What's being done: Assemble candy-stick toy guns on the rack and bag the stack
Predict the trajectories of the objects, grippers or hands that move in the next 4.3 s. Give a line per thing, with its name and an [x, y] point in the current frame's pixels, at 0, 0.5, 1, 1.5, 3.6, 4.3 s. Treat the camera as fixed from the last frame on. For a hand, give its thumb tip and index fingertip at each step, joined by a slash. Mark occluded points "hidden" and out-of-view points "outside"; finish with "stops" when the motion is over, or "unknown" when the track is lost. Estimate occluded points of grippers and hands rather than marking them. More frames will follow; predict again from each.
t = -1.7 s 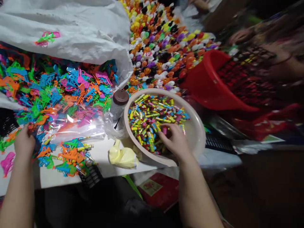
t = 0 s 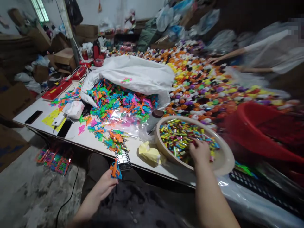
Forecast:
orange and blue toy guns: [115, 170] [123, 139] [124, 147] [122, 149] hidden hidden
red-tipped candy stick: [194, 143] [165, 139] [137, 145] [131, 147] hidden hidden
blue-tipped candy stick: hidden hidden hidden hidden [211, 149] [125, 170]
left hand: [121, 182]/[120, 171] [131, 145]/[126, 142] [133, 149]/[129, 145] [130, 151]/[125, 146] unknown
right hand: [189, 142]/[188, 140] [165, 141]/[164, 136] [141, 147]/[137, 145] [135, 151]/[129, 149] [206, 146]/[206, 146] [126, 171]/[123, 170]

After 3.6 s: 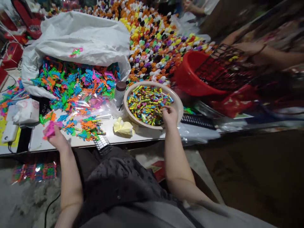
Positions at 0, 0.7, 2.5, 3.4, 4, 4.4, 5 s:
blue-tipped candy stick: [166, 109] [103, 164] hidden hidden hidden hidden hidden
blue toy gun: hidden hidden [67, 123] [97, 162] [97, 183] [97, 182] [98, 181]
yellow-tipped candy stick: hidden hidden hidden hidden [106, 169] [104, 172] [106, 176]
right hand: [162, 107]/[162, 107] [103, 165]/[102, 163] [152, 119]/[153, 119] unknown

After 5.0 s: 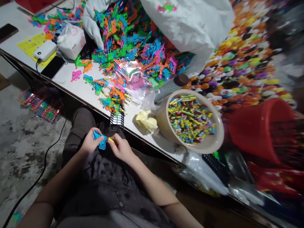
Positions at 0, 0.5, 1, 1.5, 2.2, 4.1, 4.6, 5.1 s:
black plastic grid rack: [117, 120] [117, 120] [117, 120] [117, 120] [117, 120] [108, 125] [107, 130] [111, 126]
blue toy gun: [100, 139] [99, 136] [110, 104] [92, 123] [108, 119] [96, 114] [98, 118] [103, 116]
yellow-tipped candy stick: [110, 140] [109, 137] [121, 109] [103, 123] [114, 129] [97, 125] [98, 128] [102, 125]
left hand: [104, 138]/[99, 133] [103, 135]/[97, 131] [109, 103]/[105, 99] [91, 122]/[94, 117] [101, 128]/[105, 122] [104, 127]/[99, 126] [104, 130]/[100, 129] [106, 127]/[105, 125]

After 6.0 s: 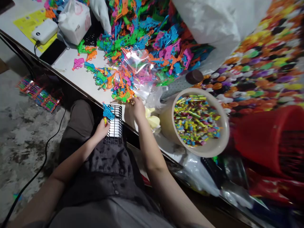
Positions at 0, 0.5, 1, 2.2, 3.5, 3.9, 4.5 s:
black plastic grid rack: [114, 124] [123, 123] [122, 123] [123, 122] [121, 120] [121, 119] [118, 120]
blue toy gun: [108, 112] [117, 112] [116, 112] [123, 96] stops
yellow-tipped candy stick: [105, 121] [114, 120] [113, 120] [119, 100] hidden hidden hidden
orange and green candy-stick gun: [124, 96] [134, 98] [142, 99] [145, 98] [136, 96] stops
left hand: [109, 125]/[108, 124] [116, 123]/[117, 123] [116, 122]/[117, 123] [121, 102]/[121, 104] [120, 100]/[120, 100] stops

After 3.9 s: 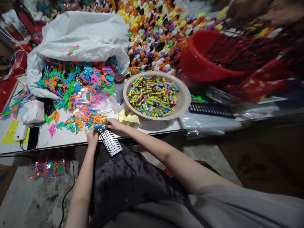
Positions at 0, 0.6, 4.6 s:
left hand: [98, 131]/[98, 132] [99, 131]/[98, 132] [75, 125]/[77, 128]

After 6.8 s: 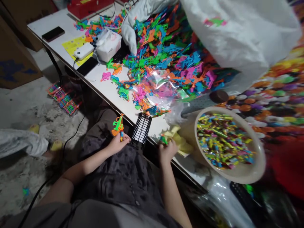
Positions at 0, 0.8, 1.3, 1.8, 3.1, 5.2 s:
crumpled yellow cloth: [177, 140] [177, 140] [166, 141] [139, 135] [66, 96] hidden
orange and green toy gun bunch: [118, 127] [116, 121] [123, 126] [123, 128] [54, 96] [114, 124]
blue and green toy gun bunch: [164, 140] [184, 141] [169, 143] [145, 146] [113, 129] [158, 126]
left hand: [129, 139]/[127, 139] [126, 133]/[124, 133] [131, 139]/[130, 139] [134, 143]/[133, 136] [65, 97]/[66, 99] [114, 123]/[114, 119]
right hand: [162, 141]/[163, 143] [176, 141]/[176, 141] [168, 150]/[170, 147] [143, 148]/[143, 150] [114, 130]/[114, 131] [152, 125]/[151, 124]

